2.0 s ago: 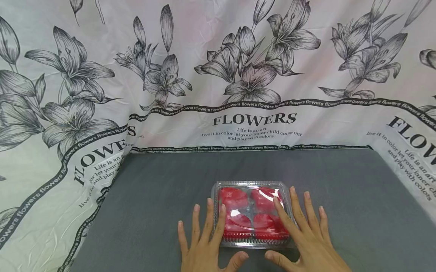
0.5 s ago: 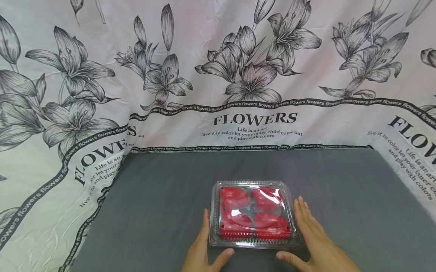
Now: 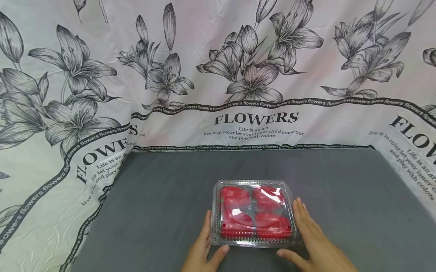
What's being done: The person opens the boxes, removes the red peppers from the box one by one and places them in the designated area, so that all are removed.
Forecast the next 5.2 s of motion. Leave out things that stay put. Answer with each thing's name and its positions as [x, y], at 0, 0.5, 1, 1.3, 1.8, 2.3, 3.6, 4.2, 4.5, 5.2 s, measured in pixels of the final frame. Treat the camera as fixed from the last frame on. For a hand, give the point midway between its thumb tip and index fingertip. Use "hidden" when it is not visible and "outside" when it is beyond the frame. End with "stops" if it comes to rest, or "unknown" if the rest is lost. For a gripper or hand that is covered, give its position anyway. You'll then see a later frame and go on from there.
clear plastic clamshell box lid: [254, 210] [254, 210] [254, 210] [254, 210] [254, 210] [254, 211] [254, 209] [254, 205] [256, 204] [256, 193]
right hand: [286, 224] [287, 223] [288, 224] [289, 225] [290, 223] [290, 222] [288, 229] [290, 226] [296, 223] [301, 218]

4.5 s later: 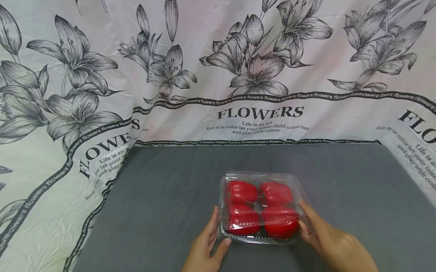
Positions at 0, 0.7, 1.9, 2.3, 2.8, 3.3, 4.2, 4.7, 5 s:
clear plastic clamshell box lid: [260, 199] [260, 189] [262, 176] [261, 168] [260, 162] [259, 159] [259, 155] [258, 152] [258, 150]
right hand: [301, 219] [306, 214] [312, 182] [311, 172] [311, 166] [308, 163] [301, 158] [298, 159] [297, 159]

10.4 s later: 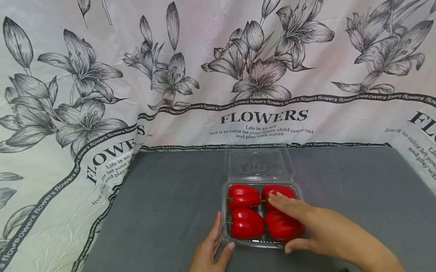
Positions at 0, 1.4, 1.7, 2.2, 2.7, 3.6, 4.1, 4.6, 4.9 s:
red bell pepper: [285, 225] [285, 225] [285, 225] [284, 226] [284, 224] [300, 203] [311, 189] [319, 183] [322, 181]
right hand: [278, 222] [280, 225] [280, 224] [278, 224] [280, 221] [298, 200] [313, 190] [319, 184] [321, 182]

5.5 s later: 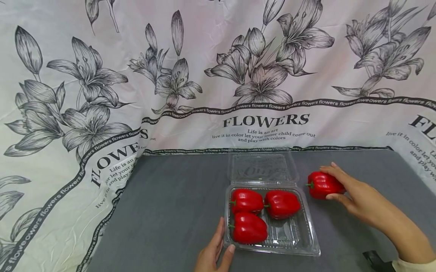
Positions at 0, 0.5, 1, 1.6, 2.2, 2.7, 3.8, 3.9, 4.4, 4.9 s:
right hand: [325, 184] [325, 184] [323, 185] [326, 185] [324, 184] [321, 183] [299, 196] [297, 196] [289, 199] [283, 203]

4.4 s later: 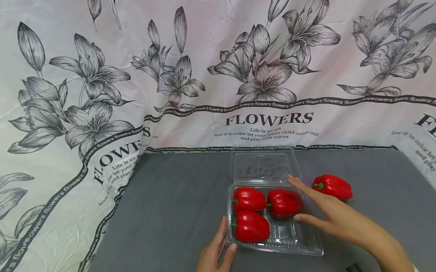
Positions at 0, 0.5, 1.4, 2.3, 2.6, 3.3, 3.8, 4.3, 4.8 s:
right hand: [293, 198] [286, 202] [282, 204] [282, 203] [282, 203] [283, 202] [284, 201] stops

